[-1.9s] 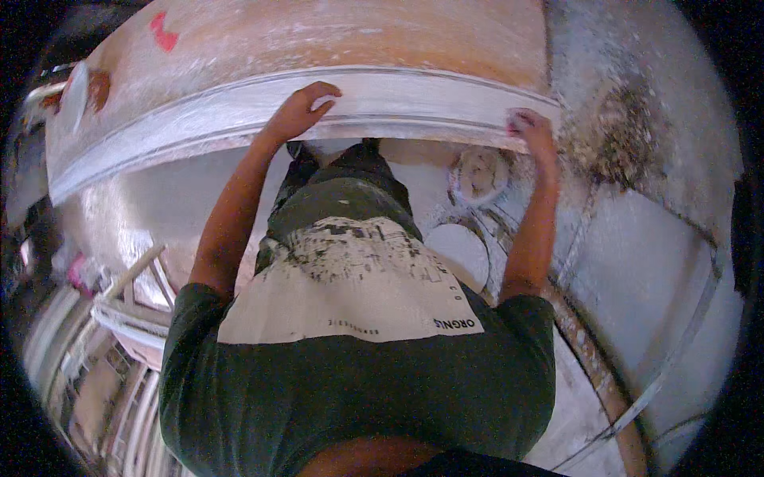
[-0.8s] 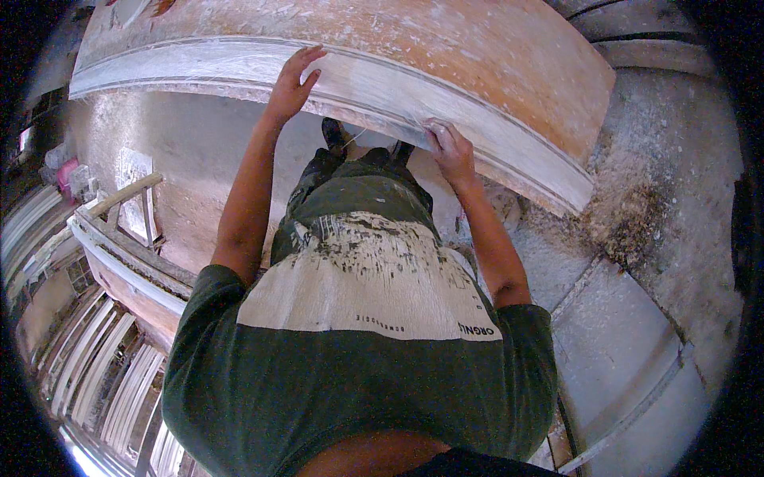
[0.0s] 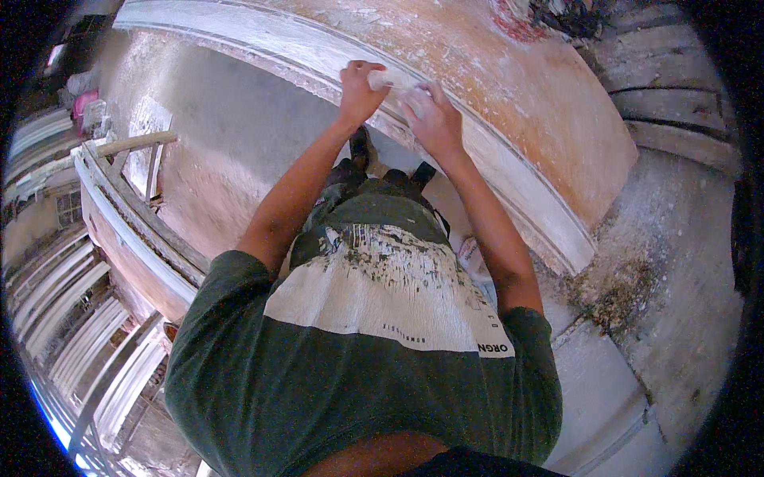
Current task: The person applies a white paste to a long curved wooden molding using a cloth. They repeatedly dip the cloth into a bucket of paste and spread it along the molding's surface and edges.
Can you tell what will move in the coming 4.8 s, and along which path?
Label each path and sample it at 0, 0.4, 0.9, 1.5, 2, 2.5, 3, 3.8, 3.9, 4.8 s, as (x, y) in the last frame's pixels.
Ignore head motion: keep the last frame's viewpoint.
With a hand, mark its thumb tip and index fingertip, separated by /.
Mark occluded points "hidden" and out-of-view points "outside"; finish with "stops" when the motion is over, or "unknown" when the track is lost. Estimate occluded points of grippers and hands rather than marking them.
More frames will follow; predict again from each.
left hand: (388, 84)/(383, 69) (328, 77)/(312, 72) (305, 59)/(286, 40) (298, 55)/(301, 34) (361, 48)/(354, 30) (476, 150)/(487, 105) (490, 163)/(500, 160) (358, 102)/(348, 88) (344, 105)/(333, 92) (296, 90)/(292, 82)
right hand: (405, 105)/(410, 94) (354, 54)/(362, 54) (344, 38)/(347, 33) (436, 88)/(444, 91) (552, 232)/(556, 231) (560, 217)/(560, 215) (563, 241)/(568, 234) (484, 214)/(476, 194) (470, 201)/(456, 182) (538, 159)/(558, 160)

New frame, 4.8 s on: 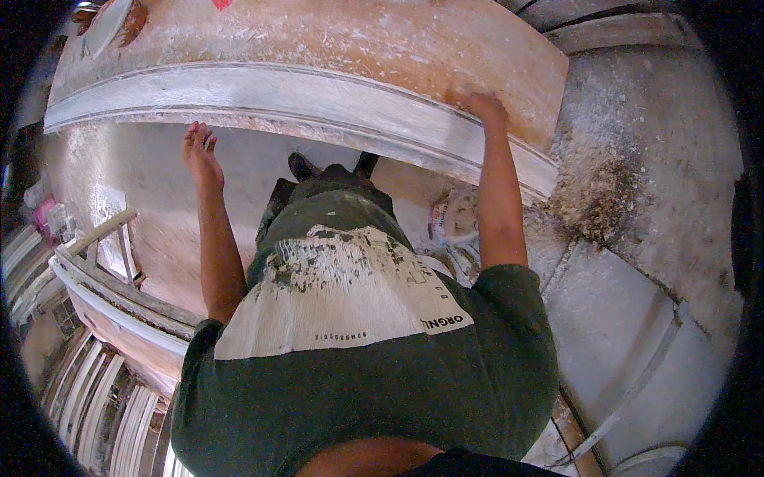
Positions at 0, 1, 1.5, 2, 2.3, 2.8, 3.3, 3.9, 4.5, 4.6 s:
left hand: (201, 129)/(197, 124) (198, 138)/(194, 134) (190, 181)/(186, 177) (155, 186)/(154, 183) (126, 191)/(126, 189) (88, 196)/(89, 195) (74, 179)/(75, 177) (74, 61)/(82, 55) (110, 25)/(114, 18) (105, 29)/(112, 19)
right hand: (459, 99)/(481, 94) (506, 166)/(527, 164) (373, 68)/(393, 75) (251, 76)/(255, 70) (168, 77)/(171, 73) (83, 139)/(82, 138) (89, 101)/(86, 101) (148, 19)/(156, 9) (161, 25)/(170, 15) (144, 26)/(152, 27)

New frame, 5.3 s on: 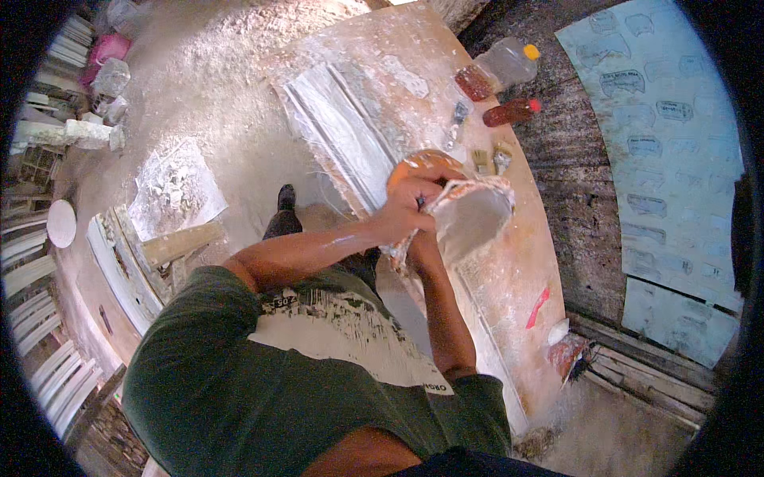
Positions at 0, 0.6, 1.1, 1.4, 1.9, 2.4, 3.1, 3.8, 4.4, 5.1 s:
orange bucket coated with white paste: (454, 215) (292, 127) (228, 109) (222, 113) (218, 115) (220, 112) (230, 124) (244, 122) (237, 129) (303, 215)
white paste-soaked cloth: (437, 210) (308, 128) (330, 99) (418, 239) (331, 118) (431, 244) (400, 125) (245, 137) (415, 234) (488, 339)
left hand: (439, 222)/(448, 212) (244, 137)/(261, 106) (173, 122)/(180, 97) (167, 124)/(173, 101) (161, 123)/(167, 100) (170, 125)/(181, 98) (184, 138)/(194, 108) (198, 128)/(217, 96) (184, 126)/(195, 100) (243, 222)/(240, 176)
right hand: (404, 214)/(398, 209) (322, 105)/(305, 101) (343, 81)/(333, 78) (438, 222)/(426, 218) (324, 97)/(324, 100) (443, 235)/(451, 235) (391, 121)/(395, 126) (233, 137)/(242, 142) (417, 222)/(411, 219) (481, 329)/(486, 335)

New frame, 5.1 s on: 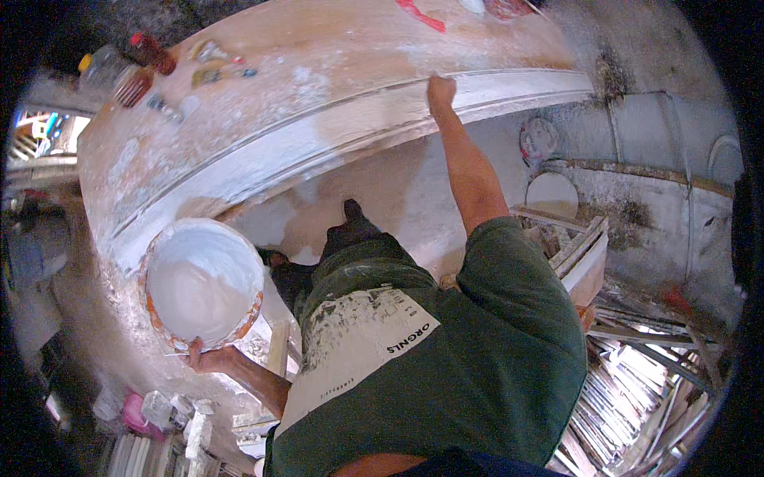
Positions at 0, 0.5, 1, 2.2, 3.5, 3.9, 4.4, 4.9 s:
orange bucket coated with white paste: (203, 284) (331, 209) (375, 184) (497, 147) (576, 107) (565, 127) (542, 164) (522, 198)
white paste-soaked cloth: (431, 83) (293, 196) (351, 145) (484, 87) (550, 125) (534, 83) (546, 68) (481, 67)
left hand: (197, 342)/(171, 333) (296, 265)/(261, 233) (341, 245)/(300, 222) (478, 189)/(443, 173) (573, 134)/(557, 123) (564, 156)/(545, 153) (549, 206)/(536, 209) (532, 231)/(514, 239)
right hand: (414, 88)/(426, 84) (310, 215)/(303, 206) (339, 129)/(334, 141) (484, 97)/(480, 88) (549, 120)/(549, 131) (532, 77)/(528, 81) (548, 66)/(548, 67) (479, 66)/(477, 65)

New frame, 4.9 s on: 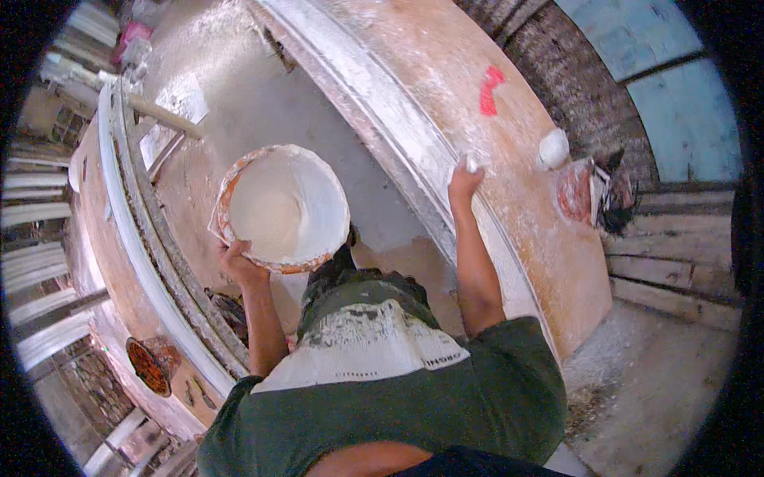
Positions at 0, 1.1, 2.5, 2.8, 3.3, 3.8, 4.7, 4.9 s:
orange bucket coated with white paste: (282, 209) (236, 26) (402, 5) stops
white paste-soaked cloth: (470, 165) (346, 25) (322, 46) (280, 2) outside outside (403, 112) (437, 151)
left hand: (243, 244)/(232, 219) (204, 51)/(204, 40) (242, 5)/(248, 7) outside outside outside unknown
right hand: (466, 152)/(473, 163) (340, 28)/(348, 27) (312, 52)/(321, 54) (272, 11)/(283, 10) outside (279, 5)/(282, 3) (401, 129)/(400, 122) (432, 175)/(434, 170)

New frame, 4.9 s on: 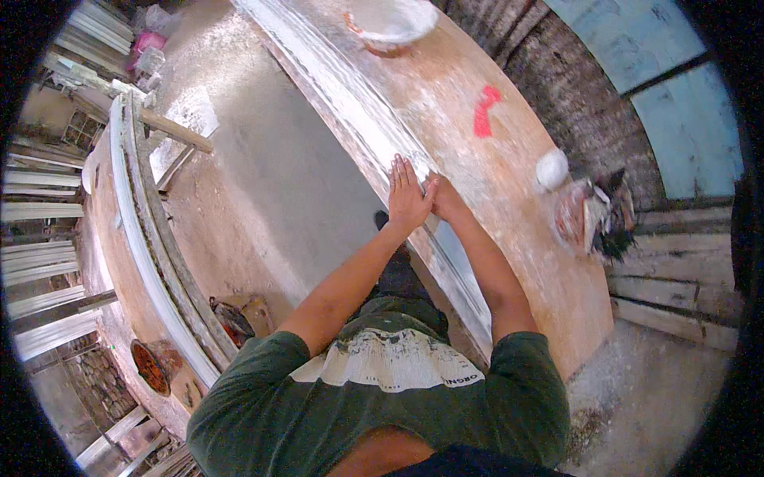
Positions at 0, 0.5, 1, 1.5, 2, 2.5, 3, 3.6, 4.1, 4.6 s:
white paste-soaked cloth: (427, 174) (488, 275) (523, 345) (538, 350) (529, 332) (496, 333) (496, 330) (524, 359) (475, 281) (486, 311)
left hand: (434, 182)/(403, 160) (503, 300)/(482, 278) (532, 370)/(522, 349) (527, 356)/(529, 345) (504, 320)/(501, 305) (488, 280)/(487, 258) (463, 236)/(463, 211) (453, 231)/(458, 214) (454, 231)/(461, 216) (476, 298)/(493, 288)
right hand: (422, 198)/(425, 193) (483, 287)/(483, 284) (515, 357)/(519, 351) (533, 355)/(533, 347) (521, 337)/(525, 330) (487, 340)/(493, 337) (483, 337)/(490, 337) (513, 362)/(515, 364) (467, 299)/(471, 298) (477, 328)/(483, 326)

